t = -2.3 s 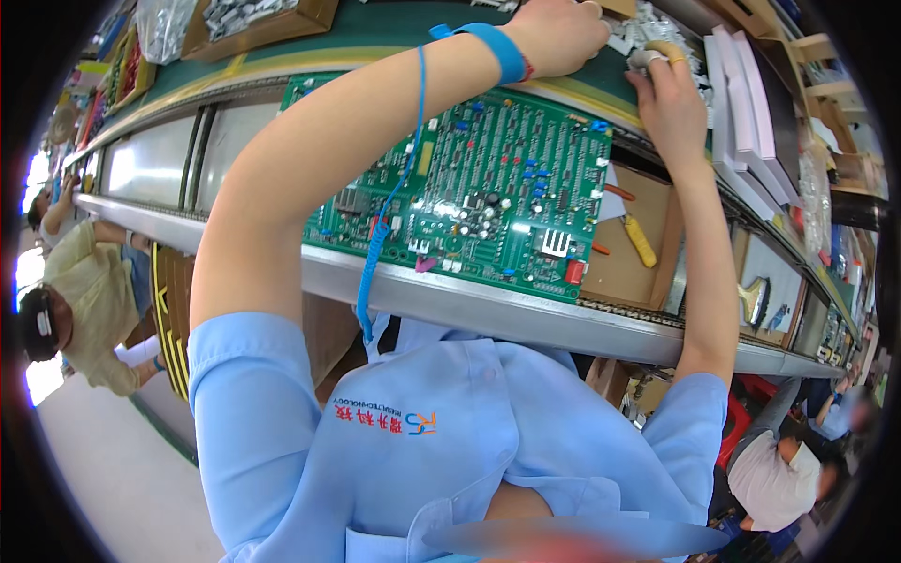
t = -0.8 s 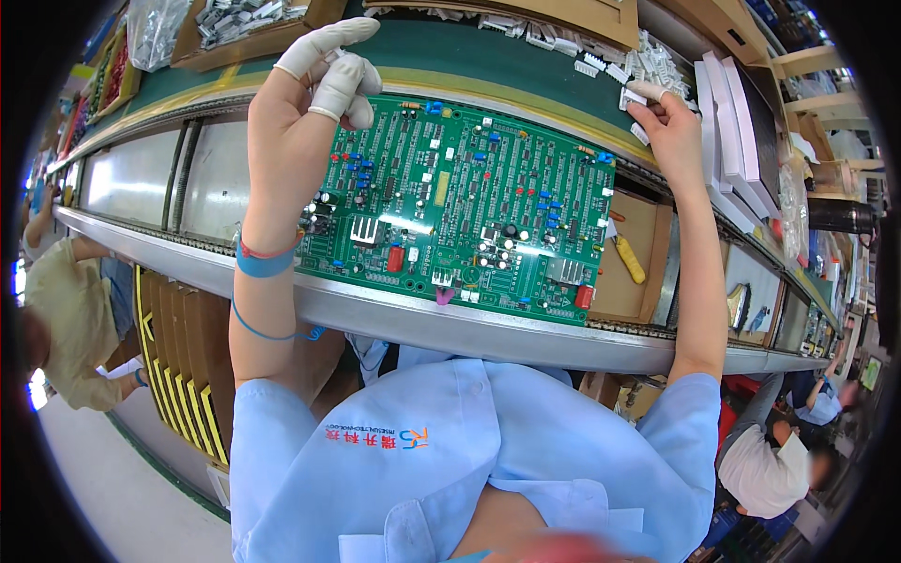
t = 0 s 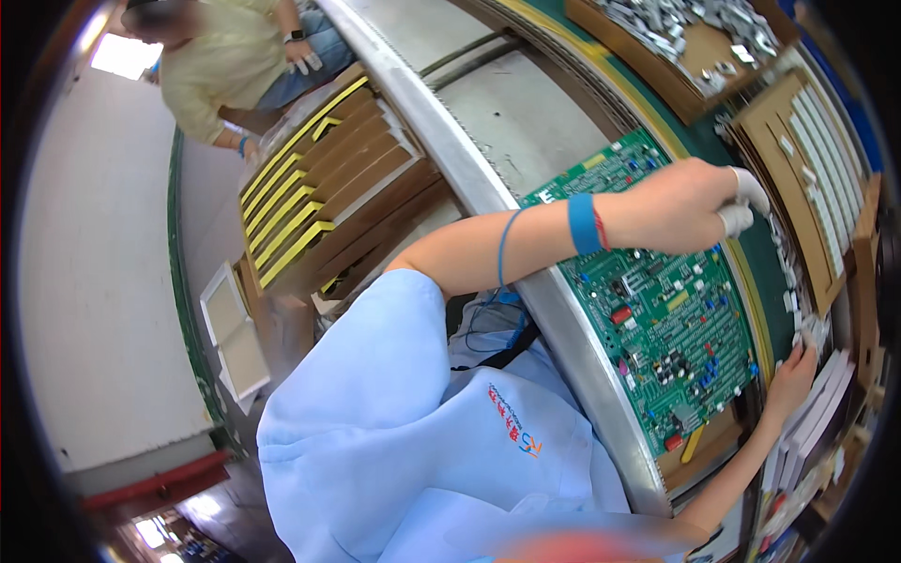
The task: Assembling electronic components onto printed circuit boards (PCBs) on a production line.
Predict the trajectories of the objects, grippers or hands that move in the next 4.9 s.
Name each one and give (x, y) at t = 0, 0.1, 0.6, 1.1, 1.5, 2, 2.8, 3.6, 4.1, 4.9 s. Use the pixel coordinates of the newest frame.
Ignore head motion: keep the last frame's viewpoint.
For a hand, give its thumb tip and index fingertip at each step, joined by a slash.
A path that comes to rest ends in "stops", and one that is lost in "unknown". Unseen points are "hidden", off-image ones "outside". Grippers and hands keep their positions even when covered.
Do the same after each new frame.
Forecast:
long white pin connector: hidden hidden hidden hidden (759, 249) (758, 260) (806, 294) (778, 341) (739, 302) (735, 309)
left hand: (743, 219)/(756, 207) (740, 215)/(752, 206) (737, 225)/(749, 213) (743, 233)/(750, 222) (742, 249)/(738, 239) (739, 264)/(735, 260) (753, 255)/(746, 273) (740, 245)/(756, 250) (738, 246)/(737, 244) (736, 261)/(739, 254)
right hand: (799, 346)/(805, 333) (797, 343)/(804, 335) (791, 326)/(796, 310) (798, 322)/(807, 302) (769, 267)/(778, 236) (752, 274)/(768, 247) (785, 298)/(798, 290) (786, 337)/(790, 333) (743, 310)/(748, 306) (735, 315)/(740, 316)

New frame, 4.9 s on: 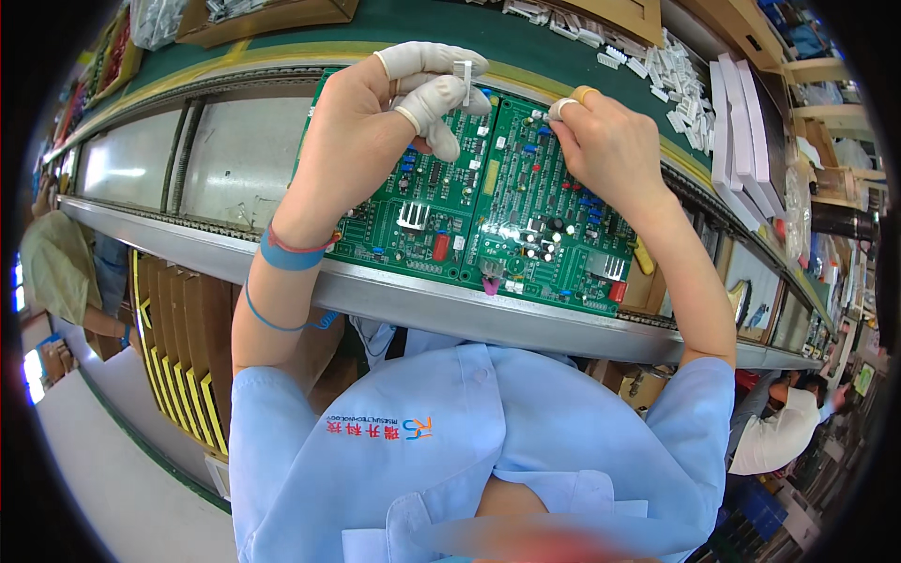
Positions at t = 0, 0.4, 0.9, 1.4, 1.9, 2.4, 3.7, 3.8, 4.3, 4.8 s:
green circuit board: (553, 208) (588, 223) stops
white plastic connector: (466, 82) (504, 237) (510, 248) (515, 258) stops
long white pin connector: (552, 117) (589, 135) stops
white plastic connector: hidden hidden hidden hidden hidden (281, 130) (292, 203) (302, 212) stops
long white pin connector: hidden hidden hidden hidden hidden (637, 85) (582, 52) (542, 36) (374, 80) (380, 75)
left hand: (463, 88)/(472, 76) (492, 241)/(477, 238) (499, 247)/(474, 251) (596, 67)/(589, 56) (591, 59)/(589, 43) (286, 130)/(306, 96) (289, 200)/(272, 209) (276, 181)/(256, 195) (298, 49)/(300, 51) (294, 48)/(294, 55)
right hand: (558, 122)/(565, 118) (660, 96)/(669, 85) (662, 104)/(668, 106) (642, 98)/(649, 92) (642, 96)/(653, 92) (639, 88)/(638, 72) (592, 55)/(595, 52) (550, 43)/(550, 40) (392, 73)/(402, 71) (395, 70)/(405, 64)

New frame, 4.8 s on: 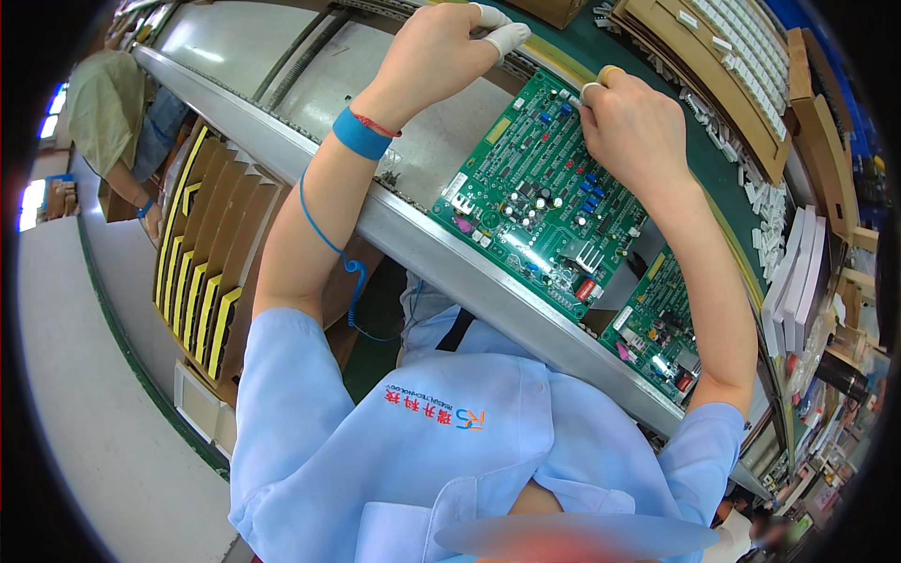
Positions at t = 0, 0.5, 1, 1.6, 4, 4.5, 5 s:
long white pin connector: (577, 101) (603, 124) stops
black cube component: hidden hidden hidden hidden hidden (689, 330) (728, 329)
small aluminum heat sink: hidden hidden hidden hidden hidden (718, 288) (663, 333)
left hand: (527, 30)/(511, 33) (500, 25)/(492, 17) outside outside unknown
right hand: (589, 104)/(597, 104) (791, 221)/(794, 209) (808, 343)/(815, 337) (803, 349)/(814, 339) (654, 347)/(668, 325) (682, 338)/(694, 319) (720, 340)/(736, 320)

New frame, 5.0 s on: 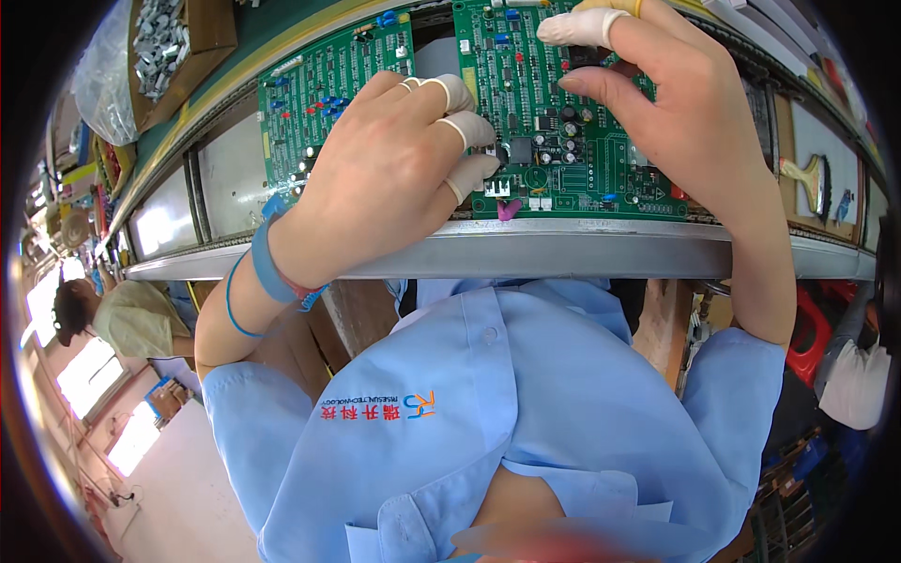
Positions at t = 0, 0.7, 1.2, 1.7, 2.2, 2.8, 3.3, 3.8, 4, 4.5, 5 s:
black cube component: (584, 58) (572, 52) (580, 56) (436, 79) (299, 174) (308, 181) stops
small aluminum heat sink: hidden hidden hidden hidden hidden (204, 168) (258, 183) (284, 192) stops
left hand: (472, 168)/(484, 140) (469, 164)/(486, 137) (172, 30)/(165, 39) (193, 23)/(186, 26) (150, 118)/(153, 94) (197, 178)/(198, 158) (250, 195)/(245, 177) (278, 203)/(275, 187) (278, 203)/(269, 192) (281, 205)/(277, 184) (278, 208)/(277, 189)
right hand: (583, 83)/(569, 34) (581, 86)/(563, 39) (596, 81)/(561, 31) (436, 96)/(398, 69) (296, 183)/(267, 177) (298, 180)/(278, 179) (336, 123)/(294, 113) (524, 57)/(506, 32) (537, 48)/(521, 22) (549, 44)/(536, 17) (580, 34)/(571, 6)

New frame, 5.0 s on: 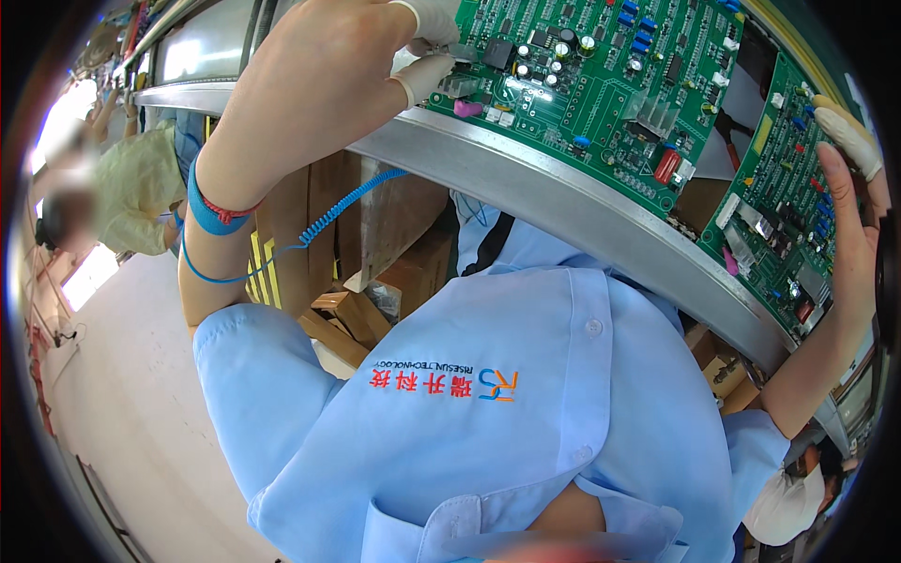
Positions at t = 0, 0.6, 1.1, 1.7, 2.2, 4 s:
small aluminum heat sink: (463, 53) (463, 53) (461, 38) (790, 169) (776, 139) (494, 60)
left hand: (426, 63)/(444, 39) (428, 70)/(429, 44) (428, 50)/(432, 24) (773, 182)/(790, 125) (763, 131)/(771, 88) (468, 76)/(480, 55)
right hand: (824, 155)/(827, 126) (821, 159)/(823, 126) (825, 155)/(828, 124) (781, 213)/(803, 197) (780, 198)/(792, 170) (808, 171)/(807, 136)

